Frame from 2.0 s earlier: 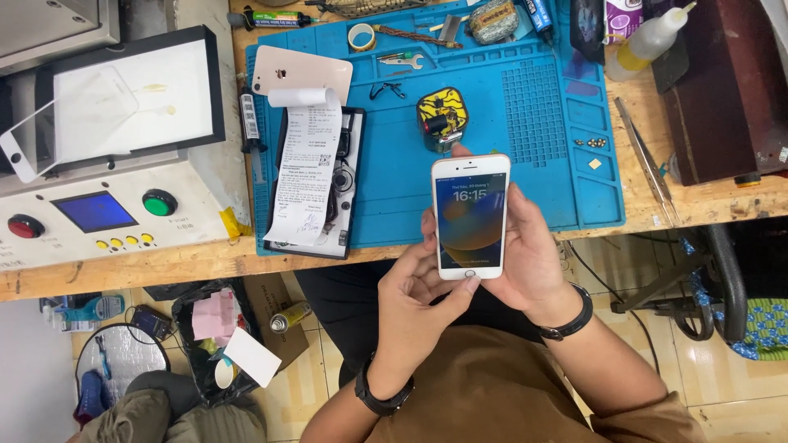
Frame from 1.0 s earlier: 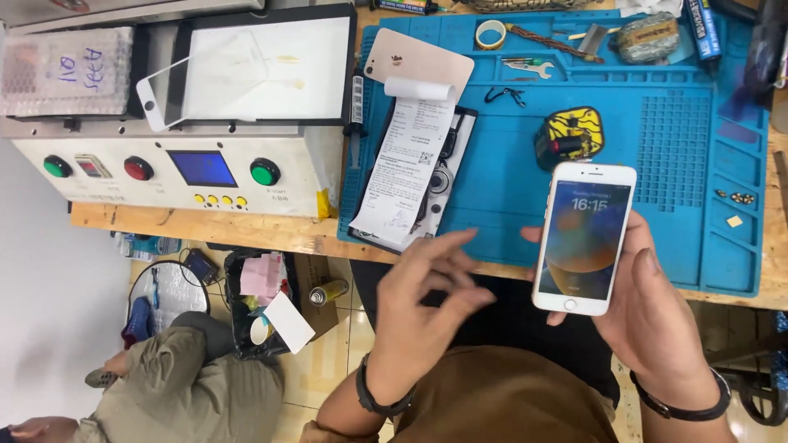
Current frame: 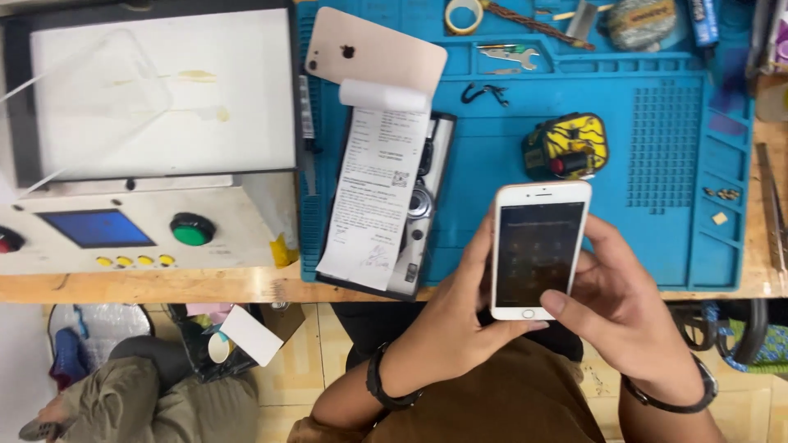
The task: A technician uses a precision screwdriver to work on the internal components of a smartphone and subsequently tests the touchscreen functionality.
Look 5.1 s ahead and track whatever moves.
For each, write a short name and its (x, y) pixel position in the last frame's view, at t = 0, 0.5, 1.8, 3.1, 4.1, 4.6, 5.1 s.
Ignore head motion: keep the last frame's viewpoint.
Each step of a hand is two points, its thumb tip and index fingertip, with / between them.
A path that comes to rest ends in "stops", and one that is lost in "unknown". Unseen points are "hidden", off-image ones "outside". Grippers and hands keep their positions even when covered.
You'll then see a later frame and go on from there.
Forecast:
left hand: (539, 323)/(496, 204) (545, 324)/(497, 208) (535, 329)/(497, 205) (552, 334)/(494, 212) (549, 330)/(490, 213) (551, 336)/(492, 214) (548, 336)/(499, 223)
right hand: (548, 299)/(556, 212) (560, 266)/(556, 219) (558, 282)/(586, 199) (564, 327)/(579, 205) (558, 346)/(583, 209) (575, 297)/(575, 212) (579, 263)/(582, 230)

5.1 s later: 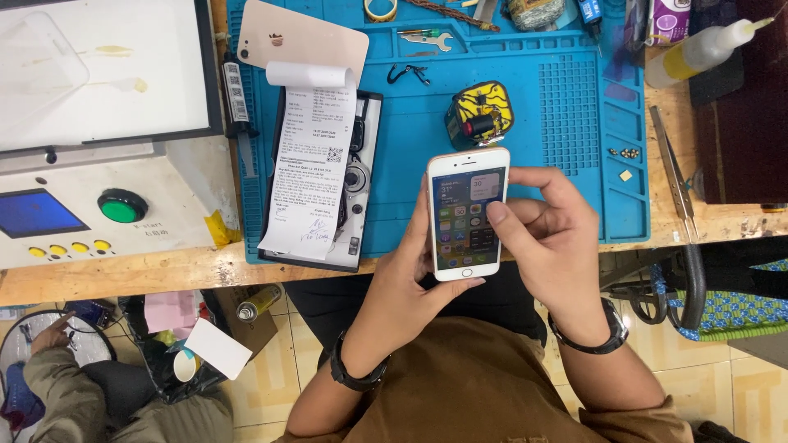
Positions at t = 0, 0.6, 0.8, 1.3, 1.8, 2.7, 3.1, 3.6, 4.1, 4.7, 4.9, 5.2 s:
white-front iPhone with back glass removed: (468, 214) (464, 214) (464, 214) (466, 212) (467, 212) (469, 213) (467, 214) (466, 214) (507, 274) (521, 355) (515, 344) (518, 324)
left hand: (476, 280)/(424, 178) (484, 282)/(421, 175) (482, 282)/(422, 178) (483, 281)/(423, 177) (484, 279)/(423, 174) (484, 278)/(426, 173) (481, 279)/(424, 177) (477, 278)/(422, 182) (504, 343)/(436, 233) (520, 427)/(444, 314) (523, 422)/(441, 296) (523, 388)/(449, 270)
right hand: (497, 208)/(500, 180) (502, 247)/(496, 171) (500, 255)/(497, 174) (500, 260)/(498, 174) (505, 258)/(499, 172) (498, 269)/(499, 174) (493, 270)/(497, 174) (475, 282)/(500, 172) (516, 364)/(569, 226) (525, 430)/(582, 296) (519, 416)/(568, 279) (604, 420)/(560, 263)

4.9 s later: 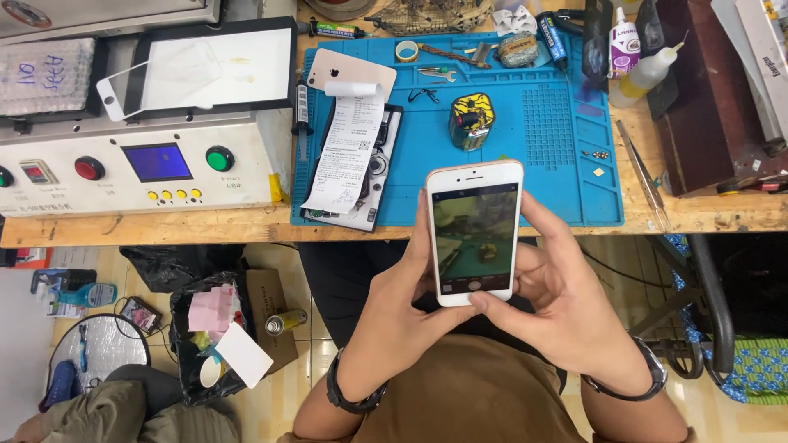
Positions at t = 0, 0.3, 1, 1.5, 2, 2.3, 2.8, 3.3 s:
white-front iPhone with back glass removed: (474, 235) (474, 216) (494, 197) (544, 186) (482, 172) (489, 173) stops
left hand: (481, 300)/(421, 193) (484, 281)/(428, 179) (495, 251)/(457, 160) (469, 274)/(440, 203) (426, 192)/(424, 177) (441, 181)/(439, 175) (443, 182)/(442, 181) (441, 190)/(442, 188)
right hand: (479, 300)/(512, 189) (524, 260)/(507, 179) (538, 174)/(480, 165) (580, 172)/(515, 173) (462, 201)/(479, 136) (464, 198)/(485, 142) (469, 204)/(486, 142) (471, 207)/(482, 146)

